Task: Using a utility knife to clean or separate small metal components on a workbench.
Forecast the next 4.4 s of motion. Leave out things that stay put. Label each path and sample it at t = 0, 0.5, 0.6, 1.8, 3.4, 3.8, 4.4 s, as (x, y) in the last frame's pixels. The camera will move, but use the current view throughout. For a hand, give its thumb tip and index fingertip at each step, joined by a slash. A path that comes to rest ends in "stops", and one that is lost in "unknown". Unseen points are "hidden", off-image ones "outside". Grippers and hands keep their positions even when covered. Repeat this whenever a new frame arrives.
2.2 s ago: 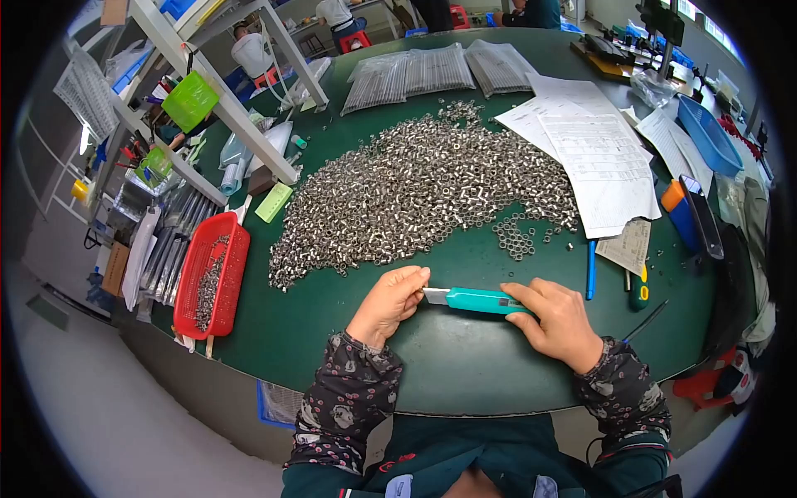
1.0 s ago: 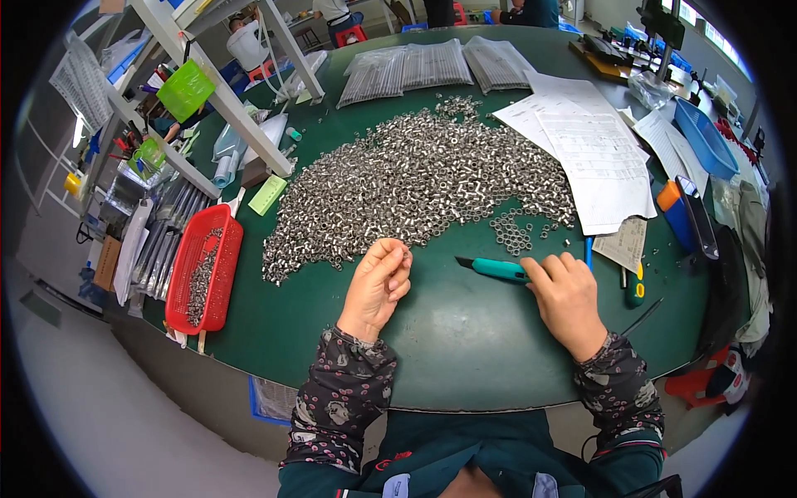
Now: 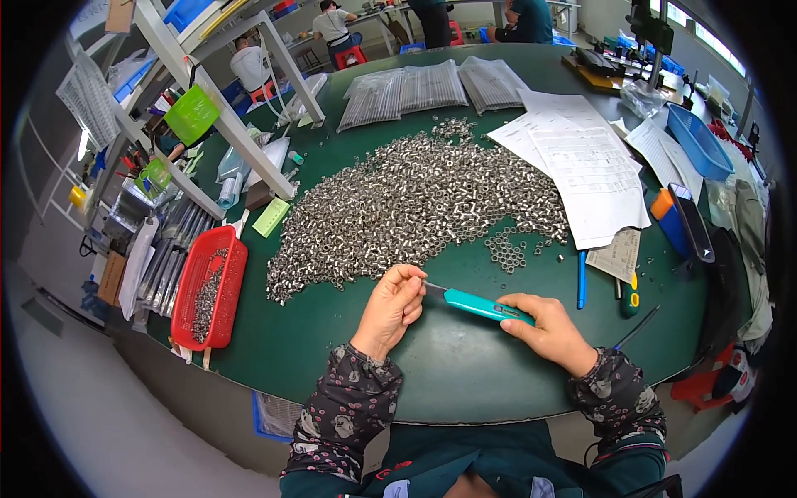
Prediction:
right hand: (504, 325)/(503, 305) (507, 322)/(505, 304) (507, 321)/(506, 301) stops

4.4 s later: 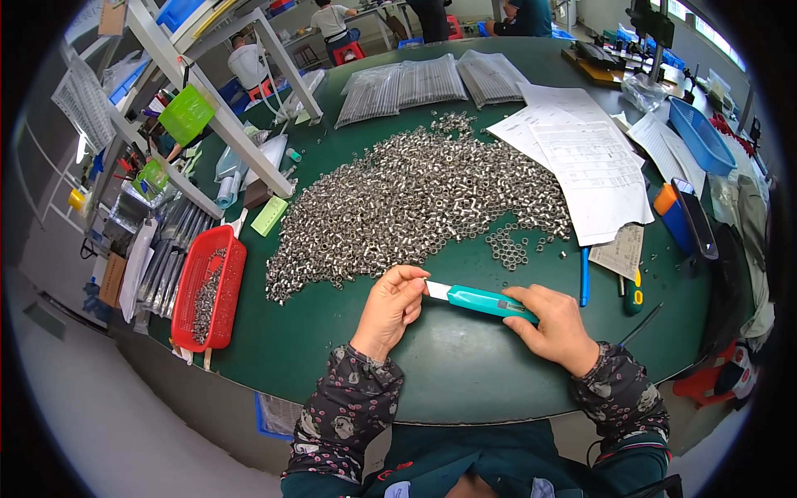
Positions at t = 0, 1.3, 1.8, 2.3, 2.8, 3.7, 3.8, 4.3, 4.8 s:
teal utility knife: (483, 301) (485, 303) (485, 305) (489, 292) (486, 297) (499, 278) (488, 292) (483, 303) (482, 302)

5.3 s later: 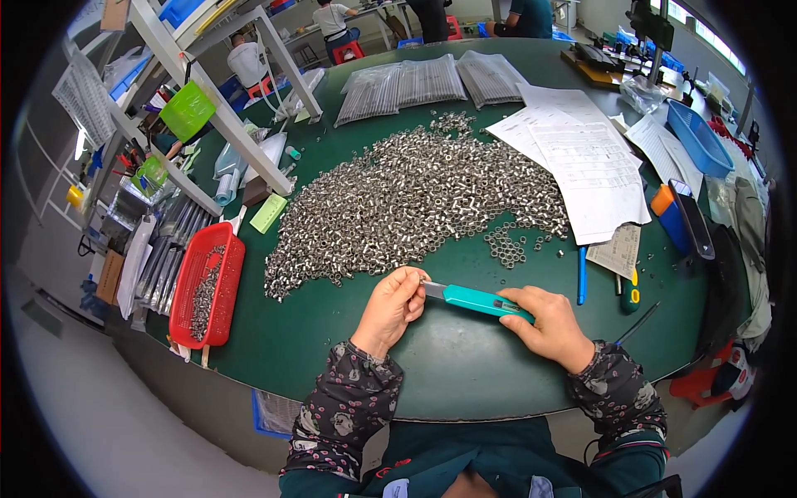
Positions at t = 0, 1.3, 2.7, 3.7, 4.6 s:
teal utility knife: (479, 301) (537, 237) (479, 303) stops
small metal rings: (421, 283) (481, 253) (422, 284) stops
left hand: (413, 272)/(424, 281) (476, 253)/(478, 258) (416, 278)/(424, 276) (418, 283)/(427, 283) (416, 278)/(425, 285)
right hand: (505, 319)/(505, 297) (545, 267)/(548, 246) (504, 320)/(502, 302) (511, 314)/(509, 289) (511, 315)/(507, 287)

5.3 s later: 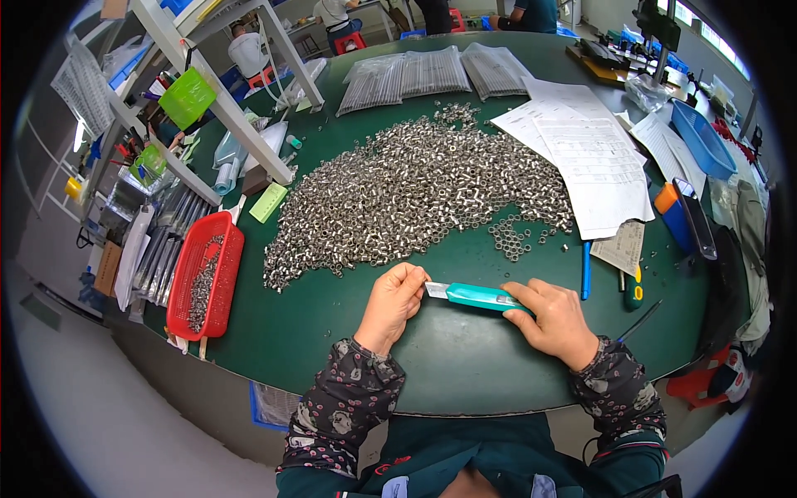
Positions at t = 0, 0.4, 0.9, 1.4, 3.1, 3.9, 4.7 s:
teal utility knife: (482, 298) (482, 297) (482, 297) (481, 298) (483, 295) (484, 297) (499, 272)
small metal rings: (425, 283) (424, 283) (423, 283) (423, 283) (425, 279) (424, 279) (414, 270)
right hand: (510, 314)/(510, 290) (511, 314)/(511, 289) (511, 315)/(511, 289) (510, 316)/(510, 290) (511, 312)/(510, 289) (510, 315)/(509, 293) (528, 296)/(527, 270)

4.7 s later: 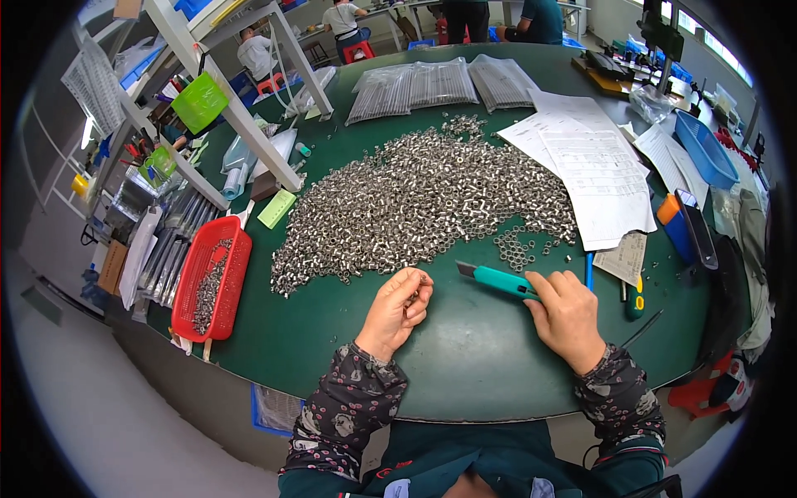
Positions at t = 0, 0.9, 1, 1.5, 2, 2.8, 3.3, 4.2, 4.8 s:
teal utility knife: (504, 281) (492, 300) stops
left hand: (413, 272)/(426, 283) (424, 278)/(432, 269) (424, 278)/(432, 269) (429, 281)/(431, 278) (422, 277)/(427, 277) (421, 275)/(429, 272) (427, 282)/(431, 272) stops
right hand: (532, 305)/(531, 280) (518, 318)/(520, 294) (517, 318)/(519, 292) (514, 324)/(511, 305) (513, 323)/(513, 301) (516, 317)/(519, 293) (513, 322)/(515, 299) stops

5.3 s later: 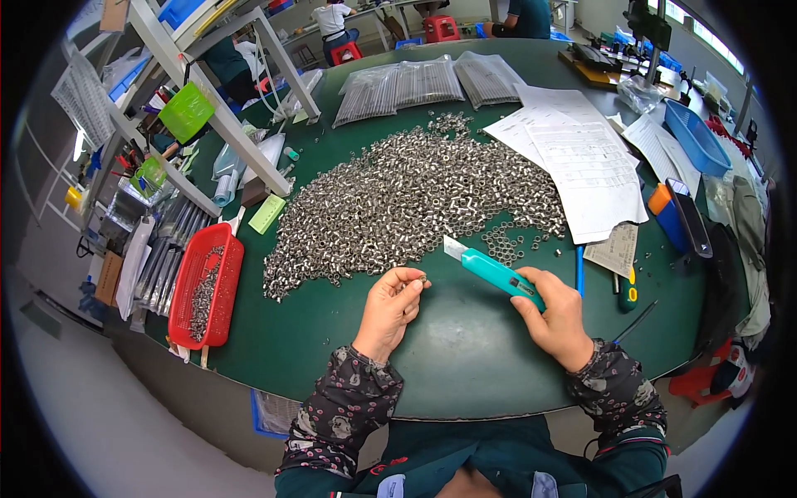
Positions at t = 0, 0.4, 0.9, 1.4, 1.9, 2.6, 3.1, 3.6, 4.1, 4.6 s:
teal utility knife: (497, 274) (545, 219) (553, 212) (499, 270) (480, 298) stops
small metal rings: (423, 281) (424, 288) (512, 250) (428, 276) (416, 277) stops
left hand: (418, 281)/(419, 276) (425, 270)/(432, 265) (514, 258)/(511, 246) (419, 273)/(422, 270) (406, 272)/(417, 271) (410, 275)/(422, 271) (409, 275)/(418, 271) stops
right hand: (516, 298)/(522, 277) (556, 256)/(556, 239) (562, 249)/(564, 232) (518, 294)/(520, 271) (504, 316)/(502, 296) stops

